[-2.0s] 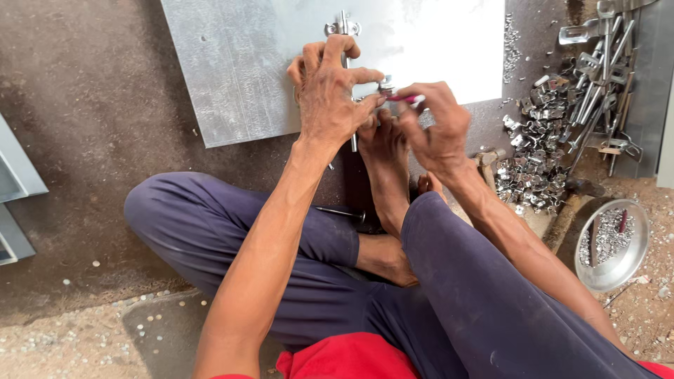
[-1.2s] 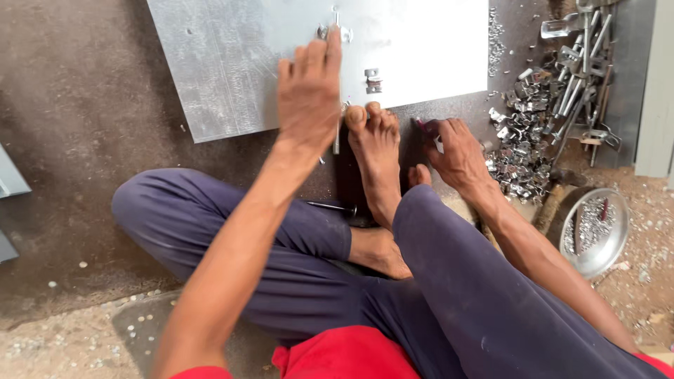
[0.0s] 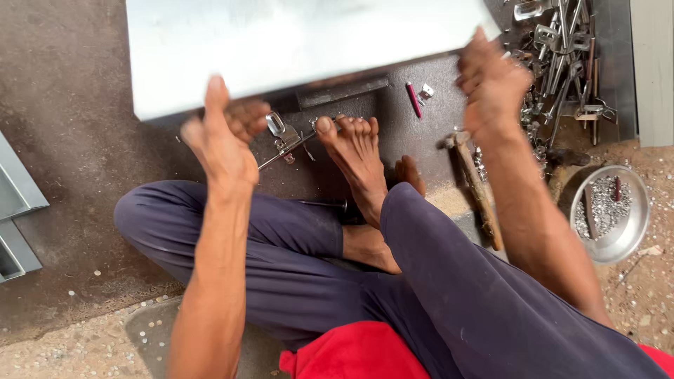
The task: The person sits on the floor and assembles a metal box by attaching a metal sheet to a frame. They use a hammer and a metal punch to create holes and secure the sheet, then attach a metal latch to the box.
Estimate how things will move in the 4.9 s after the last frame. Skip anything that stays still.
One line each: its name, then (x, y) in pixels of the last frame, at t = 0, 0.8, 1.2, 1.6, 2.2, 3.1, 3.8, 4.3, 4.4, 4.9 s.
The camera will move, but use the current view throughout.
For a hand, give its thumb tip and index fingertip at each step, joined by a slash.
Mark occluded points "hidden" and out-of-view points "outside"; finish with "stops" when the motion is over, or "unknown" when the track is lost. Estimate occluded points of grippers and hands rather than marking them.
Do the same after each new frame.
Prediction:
galvanized sheet metal box panel: (305, 37) (343, 46) (339, 50) stops
wooden-handled ball-peen hammer: (474, 187) (474, 187) (474, 187) (477, 178) (478, 130) (470, 132) (430, 130) (436, 115) (428, 123) (448, 107)
steel punch with round head: (322, 203) hidden hidden (289, 132) (347, 92) (364, 82) (365, 88) (335, 32) (373, 40) (389, 66)
left hand: (221, 88)/(242, 98) (289, 125)/(292, 116) (327, 204)/(326, 186) (308, 131)/(307, 126) (347, 98)/(344, 85) (368, 86)/(366, 74) (366, 91)/(367, 77) (357, 56)/(361, 53) (374, 56)/(379, 50) (388, 72)/(388, 63)
right hand: (473, 44)/(472, 64) (479, 69)/(484, 83) (479, 128)/(488, 135) (478, 196)/(491, 188) (492, 184)/(481, 168) (500, 185)/(489, 171) (477, 176)/(475, 164) (454, 165)/(453, 150) (450, 165)/(448, 154) (481, 161)/(478, 155)

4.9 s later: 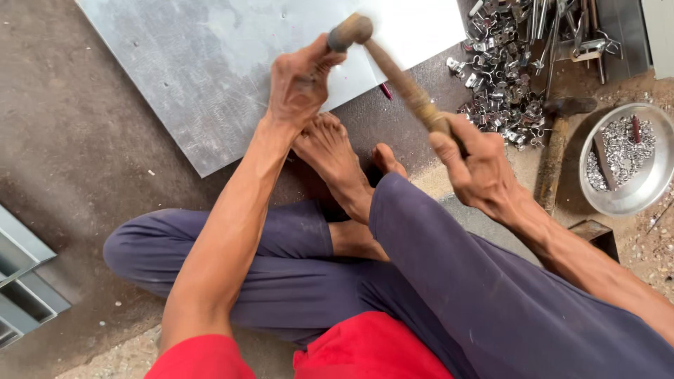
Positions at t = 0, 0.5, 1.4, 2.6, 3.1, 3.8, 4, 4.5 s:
galvanized sheet metal box panel: (269, 53) (269, 53) (269, 53) (269, 53) (269, 53) (269, 53) (269, 53) (292, 37)
wooden-handled ball-peen hammer: (402, 82) (439, 95) (480, 2) (458, 18) (355, 44) (434, 34) (407, 93) (430, 145)
steel punch with round head: (334, 47) (343, 57) (168, 57) (253, 23) (236, 17) (277, 8) (209, 5) (291, 195)
left hand: (339, 51)/(337, 41) (338, 59)/(340, 43) (186, 70)/(180, 46) (281, 34)/(270, 11) (265, 20)/(269, 12) (294, 16)/(292, 10) (251, 24)/(265, 22) (227, 152)/(246, 145)
right hand: (450, 136)/(448, 127) (456, 155)/(453, 143) (456, 59)/(468, 70) (422, 99)/(416, 104) (391, 105)/(388, 92) (413, 108)/(410, 91) (433, 140)/(433, 120) (417, 80)/(415, 67)

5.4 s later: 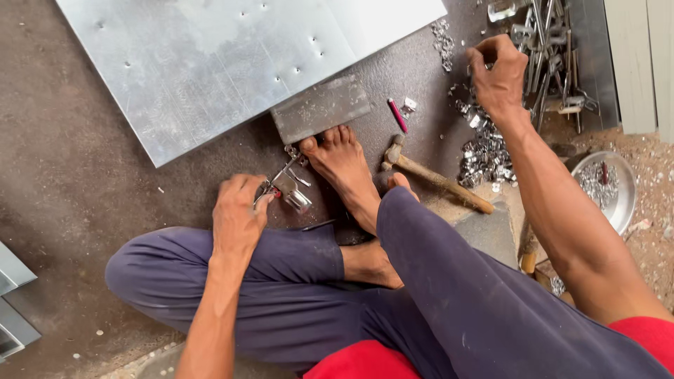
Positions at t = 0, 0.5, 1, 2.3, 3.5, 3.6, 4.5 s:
metal latch bolt with hasp: (284, 179) (271, 183) (258, 190) stops
small shiny latch bracket: (263, 192) (248, 206) (288, 154) (336, 129) (315, 95) (294, 73) (288, 72)
left hand: (271, 200)/(267, 178) (239, 211)/(233, 186) (290, 172)/(285, 161) (339, 149)/(335, 131) (302, 110)/(299, 97) (285, 80)/(284, 74) (219, 141)/(218, 134)
right hand: (469, 51)/(472, 50) (436, 51)/(439, 47) (433, 62)/(434, 57) (360, 125)/(358, 119) (328, 88)/(331, 76) (308, 64)/(311, 55) (301, 108)/(286, 76)

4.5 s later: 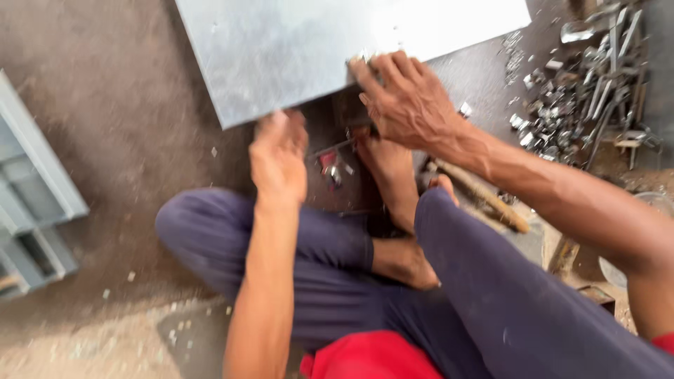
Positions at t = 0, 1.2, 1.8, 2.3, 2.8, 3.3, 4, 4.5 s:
galvanized sheet metal box panel: (342, 32) (325, 12) (316, 37) (299, 68) (303, 53) (299, 50) (315, 35) (349, 18)
wooden-handled ball-peen hammer: (474, 192) (474, 192) (474, 192) (474, 192) (447, 152) (429, 108) (493, 35) (483, 27)
rectangular steel anvil block: (356, 105) (391, 97) hidden hidden hidden hidden (371, 91) (371, 91)
left hand: (285, 115)/(283, 109) (331, 48)/(341, 44) (338, 107)/(337, 109) (333, 116)/(330, 107) (336, 112)/(323, 94) (341, 111)/(312, 88) (310, 96)/(307, 90) (367, 82)/(351, 74)
right hand: (368, 97)/(362, 63) (372, 112)/(392, 65) (444, 70)/(438, 68) (442, 120)/(447, 118) (460, 185)/(458, 169) (356, 155)/(353, 134) (452, 94)/(467, 97) (456, 81)/(468, 88)

